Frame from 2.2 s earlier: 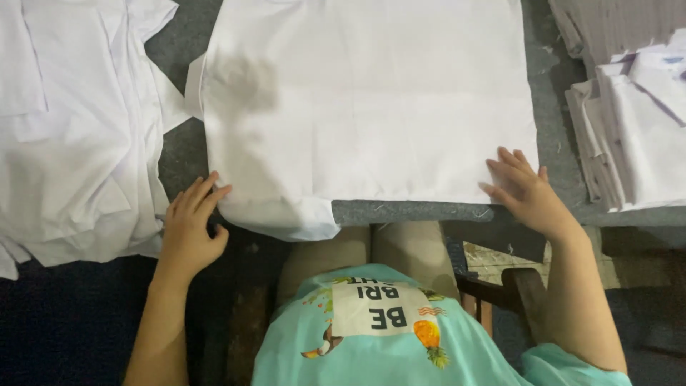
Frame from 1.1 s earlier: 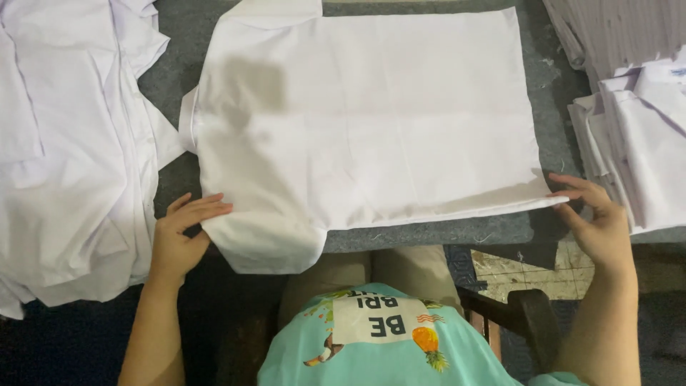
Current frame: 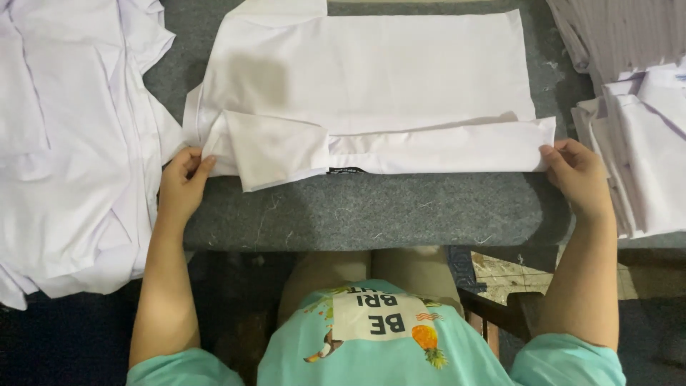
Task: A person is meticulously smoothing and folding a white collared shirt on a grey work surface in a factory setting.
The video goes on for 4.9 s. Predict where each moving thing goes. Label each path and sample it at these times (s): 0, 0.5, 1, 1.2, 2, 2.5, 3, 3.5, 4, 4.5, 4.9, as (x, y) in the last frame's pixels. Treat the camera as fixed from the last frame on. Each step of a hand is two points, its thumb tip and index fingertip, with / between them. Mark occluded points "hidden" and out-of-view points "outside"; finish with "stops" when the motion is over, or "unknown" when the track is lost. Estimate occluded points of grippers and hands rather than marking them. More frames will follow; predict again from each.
white collared shirt: (359, 102) (361, 133) (362, 132) (361, 130) (363, 127) (357, 128) stops
left hand: (211, 157)/(213, 157) (213, 200)/(207, 188) (229, 119)/(237, 127) (219, 126)/(206, 114) (224, 144)/(222, 156) (217, 150)/(214, 152) (199, 216)/(195, 220) (196, 206)/(192, 210) (229, 189)/(206, 168) (352, 193)/(345, 165) (266, 192)/(235, 161)
right hand: (546, 146)/(547, 158) (543, 183)/(544, 185) (541, 166)/(540, 163) (537, 164)/(538, 160) (534, 148)/(541, 149) (531, 145)/(542, 149) (540, 193)/(545, 194) (546, 185)/(549, 199) (544, 179)/(566, 166) (389, 204)/(386, 175) (503, 174)/(518, 154)

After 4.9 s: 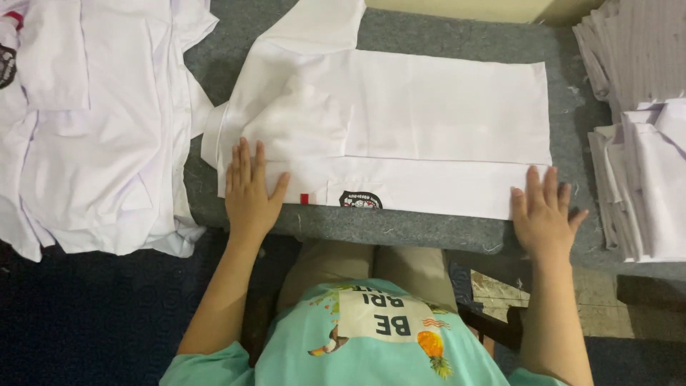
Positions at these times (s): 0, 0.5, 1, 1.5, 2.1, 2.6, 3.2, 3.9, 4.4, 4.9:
left hand: (287, 176)/(261, 143) (304, 159)/(278, 130) (311, 163)/(283, 129) (313, 164)/(285, 130) (345, 176)/(326, 142) (256, 172)/(236, 145) (226, 178)/(209, 162) (284, 131)/(264, 106) (296, 88)/(288, 86) (273, 108)/(271, 99)
right hand: (516, 186)/(532, 170) (383, 137)/(385, 114) (285, 83)/(306, 86) (293, 79)/(296, 81) (396, 179)/(400, 152) (550, 188)/(572, 179) (550, 202)/(557, 217) (543, 174)/(552, 166) (347, 124)/(358, 102) (343, 136)/(340, 122)

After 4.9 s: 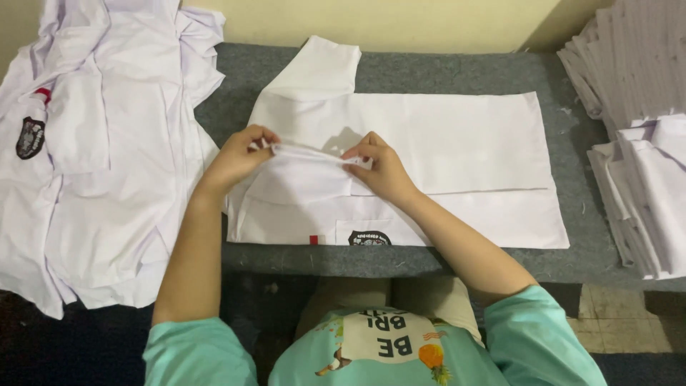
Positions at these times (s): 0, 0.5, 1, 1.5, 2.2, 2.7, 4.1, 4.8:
left hand: (278, 150)/(277, 141) (269, 190)/(260, 162) (278, 191)/(275, 161) (293, 208)/(273, 168) (274, 214)/(251, 189) (235, 225)/(230, 226) (243, 171)/(233, 157) (284, 76)/(273, 84)
right hand: (347, 170)/(344, 158) (351, 190)/(358, 177) (345, 201)/(345, 179) (344, 203)/(346, 185) (489, 211)/(507, 190) (551, 224)/(560, 231) (567, 186)/(568, 179) (530, 96)/(537, 90)

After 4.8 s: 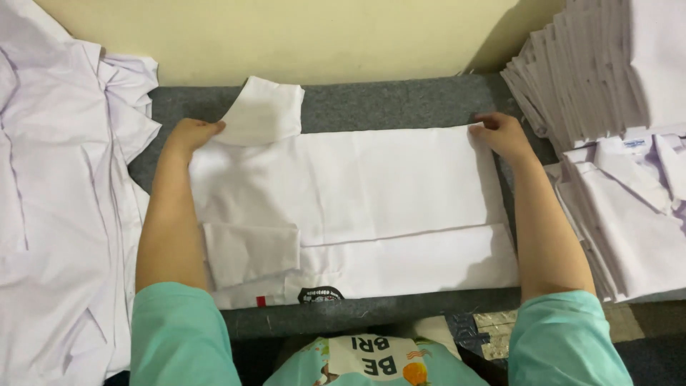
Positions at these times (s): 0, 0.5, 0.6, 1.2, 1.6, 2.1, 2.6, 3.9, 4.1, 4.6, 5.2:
white collared shirt: (348, 214) (338, 232) (337, 233) (344, 235) (338, 239) (339, 241) (341, 237) stops
left hand: (225, 125)/(216, 132) (178, 205)/(175, 200) (187, 240)/(193, 228) (208, 208)/(202, 198) (210, 233)/(211, 219) (185, 289)/(220, 277) (198, 213)/(184, 219) (199, 216)/(179, 184) (189, 185)/(186, 167) (199, 199)/(194, 174) (205, 214)/(196, 181)
right hand: (471, 129)/(478, 121) (505, 194)/(498, 189) (500, 218)/(491, 210) (492, 202)/(503, 193) (490, 217)/(500, 204) (464, 211)/(470, 196) (486, 197)/(504, 196) (495, 203)/(507, 191) (494, 181)/(503, 174) (495, 188)/(506, 169) (490, 215)/(486, 200)

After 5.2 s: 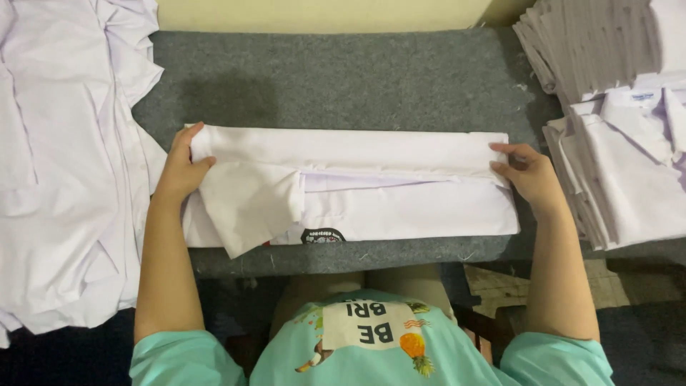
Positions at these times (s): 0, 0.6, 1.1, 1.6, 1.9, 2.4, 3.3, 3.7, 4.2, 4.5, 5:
left hand: (211, 159)/(201, 124) (288, 203)/(270, 164) (265, 161)/(251, 125) (242, 143)/(223, 126) (208, 136)/(201, 125) (204, 133)/(190, 133) (187, 119)/(190, 119) (219, 196)/(207, 180) (286, 211)/(283, 190) (327, 227)/(314, 193) (340, 198)/(329, 172)
right hand: (494, 165)/(492, 150) (444, 166)/(461, 139) (423, 148)/(455, 126) (477, 144)/(491, 127) (500, 131)/(509, 132) (500, 133)/(508, 139) (503, 122)/(510, 132) (513, 179)/(518, 178) (464, 186)/(483, 164) (401, 221)/(403, 191) (476, 186)/(497, 163)

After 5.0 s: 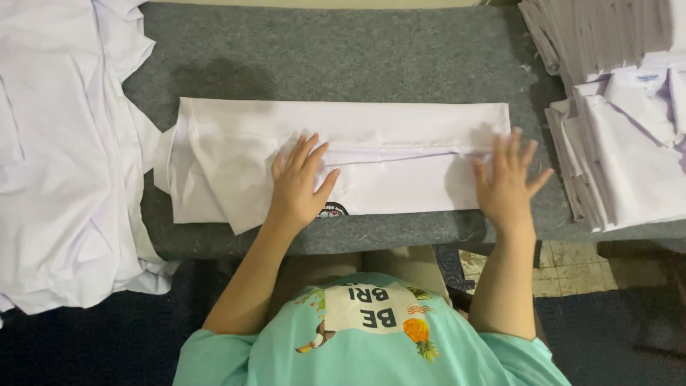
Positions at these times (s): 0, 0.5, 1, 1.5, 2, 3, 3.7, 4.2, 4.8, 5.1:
left hand: (338, 174)/(327, 147) (352, 172)/(345, 146) (473, 174)/(474, 135) (489, 179)/(492, 141) (270, 131)/(250, 105) (206, 189)/(220, 168) (212, 188)/(217, 189) (217, 153)/(216, 160) (253, 160)/(248, 140) (194, 165)/(176, 152)
right hand: (476, 163)/(498, 139) (494, 163)/(496, 144) (515, 156)/(501, 140) (506, 141)/(506, 137) (376, 138)/(363, 131) (381, 74)/(394, 78) (303, 167)/(298, 163) (301, 142)/(306, 154) (275, 177)/(270, 150) (371, 152)/(386, 117)

